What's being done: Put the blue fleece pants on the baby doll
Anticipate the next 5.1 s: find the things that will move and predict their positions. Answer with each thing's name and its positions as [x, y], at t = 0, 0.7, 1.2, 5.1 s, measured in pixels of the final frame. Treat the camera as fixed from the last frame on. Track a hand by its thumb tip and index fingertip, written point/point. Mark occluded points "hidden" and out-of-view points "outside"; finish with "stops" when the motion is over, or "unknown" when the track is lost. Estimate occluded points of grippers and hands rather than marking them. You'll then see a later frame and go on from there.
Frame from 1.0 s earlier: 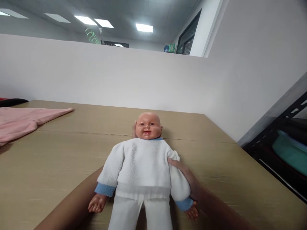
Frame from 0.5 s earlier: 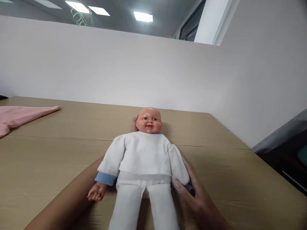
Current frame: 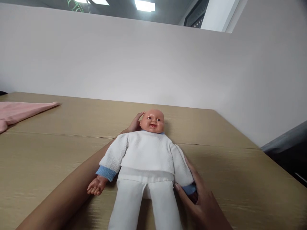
baby doll: [147, 166] [147, 165] [147, 165] [147, 151]

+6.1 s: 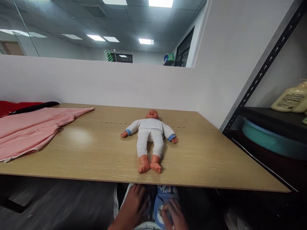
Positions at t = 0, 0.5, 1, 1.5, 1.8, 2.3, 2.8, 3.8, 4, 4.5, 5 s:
blue fleece pants: [161, 206] [166, 217] [157, 227] [161, 188] [163, 162] [157, 145] [155, 137] [151, 153] [151, 151] [148, 150] [147, 156]
left hand: [148, 201]/[151, 191] [156, 210]/[159, 205] outside/[164, 205] [152, 194]/[156, 164] [157, 148]/[153, 142] [150, 132]/[152, 132] [146, 137]/[147, 140] [148, 153]/[147, 153] [147, 147]/[146, 147] [143, 146]/[142, 148] [141, 156]/[143, 153]
right hand: [162, 215]/[158, 218] [167, 194]/[165, 186] outside [180, 173]/[183, 172] [172, 165]/[162, 152] [163, 153]/[156, 142] [158, 135]/[153, 136] [155, 152]/[153, 149] [155, 149]/[152, 147] [150, 148]/[149, 148] [150, 157]/[144, 149]

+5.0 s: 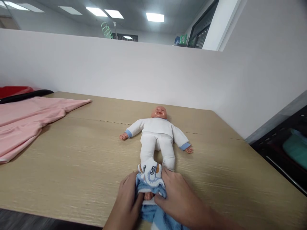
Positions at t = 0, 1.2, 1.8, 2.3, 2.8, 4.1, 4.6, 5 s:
blue fleece pants: [152, 190] [168, 183] [172, 176] [174, 174] [175, 169] [171, 191] [168, 182] [168, 180]
left hand: [143, 186]/[145, 177] [165, 172]/[163, 164] [170, 183]/[176, 176] [173, 169]/[181, 163] [172, 167]/[176, 168] [171, 192]/[176, 167] [169, 183]/[175, 163] [169, 186]/[176, 163]
right hand: [156, 193]/[148, 177] [182, 186]/[168, 162] [190, 187]/[185, 186] [195, 193]/[176, 176] [197, 166]/[179, 176] [188, 200]/[187, 189] [181, 193]/[185, 175] [180, 192]/[189, 171]

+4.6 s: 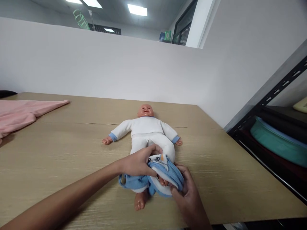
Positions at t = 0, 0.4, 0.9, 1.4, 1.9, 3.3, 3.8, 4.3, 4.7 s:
blue fleece pants: [157, 176] [157, 175] [154, 174] [151, 160] [148, 161] [148, 153] stops
left hand: [158, 178]/[163, 157] [158, 181]/[163, 158] [152, 187]/[154, 163] [138, 149]/[139, 145] [131, 141]/[132, 143] [132, 137]/[133, 139] [129, 142]/[134, 138] [129, 137]/[131, 137] [135, 128]/[137, 129]
right hand: [169, 184]/[173, 168] [169, 184]/[176, 163] [171, 184]/[172, 167] [166, 142]/[164, 143] [164, 145]/[165, 148] [166, 140]/[163, 138] [169, 141]/[166, 146] [169, 137]/[165, 140] [166, 132]/[165, 134]

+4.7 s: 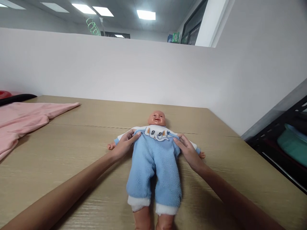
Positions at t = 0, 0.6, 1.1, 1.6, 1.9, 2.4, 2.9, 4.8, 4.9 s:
left hand: [141, 134]/[143, 135] [137, 138]/[141, 136] [136, 135]/[140, 135] [136, 134]/[136, 138] [133, 133]/[134, 134] [132, 134]/[134, 134] [130, 138]/[130, 136] [152, 128]/[151, 129] [151, 127]/[150, 129]
right hand: [174, 140]/[174, 142] [175, 143]/[172, 139] [176, 142]/[173, 139] [175, 137]/[176, 143] [164, 121]/[164, 125] [135, 133]/[127, 134] [144, 125]/[134, 122] [151, 124]/[154, 126] [152, 127]/[157, 129]

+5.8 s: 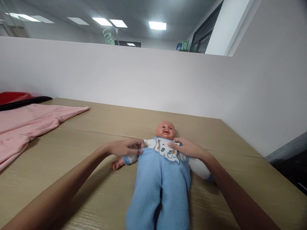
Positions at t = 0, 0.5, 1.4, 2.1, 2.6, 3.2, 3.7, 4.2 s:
blue fleece pants: [162, 182] [158, 183] [159, 187] [157, 186] [157, 185] [157, 185] [156, 187] [157, 188]
left hand: [143, 153]/[143, 152] [151, 144]/[156, 144] [185, 152]/[187, 150] [185, 150]/[179, 148] [177, 145]/[179, 143] [174, 145]/[177, 142] [176, 144]/[177, 141] [182, 151]/[186, 148]
right hand: [168, 145]/[171, 148] [190, 162]/[190, 154] [185, 154]/[183, 147] [192, 155]/[191, 156] unknown

